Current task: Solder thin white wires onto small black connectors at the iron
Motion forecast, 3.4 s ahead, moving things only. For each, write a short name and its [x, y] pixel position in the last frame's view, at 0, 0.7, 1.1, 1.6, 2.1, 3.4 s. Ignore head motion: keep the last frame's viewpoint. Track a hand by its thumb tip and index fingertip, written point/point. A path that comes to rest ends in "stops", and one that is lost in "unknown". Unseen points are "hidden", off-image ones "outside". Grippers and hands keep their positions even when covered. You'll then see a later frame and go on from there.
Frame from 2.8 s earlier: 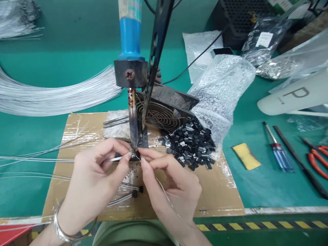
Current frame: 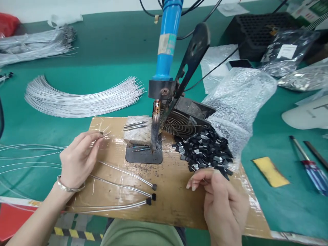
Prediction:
thin solder wire: hidden [192, 200] [174, 199] [181, 196] hidden [191, 189]
pair of thin white wires: [54, 150] [88, 150] [88, 157] [88, 163] [92, 165] [94, 165]
left hand: [100, 141]/[105, 138] [129, 177]/[126, 187] [135, 181]/[135, 191] [137, 177]/[135, 188] [144, 177]/[140, 188] [146, 172]/[142, 174]
right hand: [212, 173]/[194, 182] [166, 182]/[165, 189] [143, 186]/[146, 190] [152, 181]/[152, 187] [180, 173]/[159, 177] [171, 167]/[167, 175]

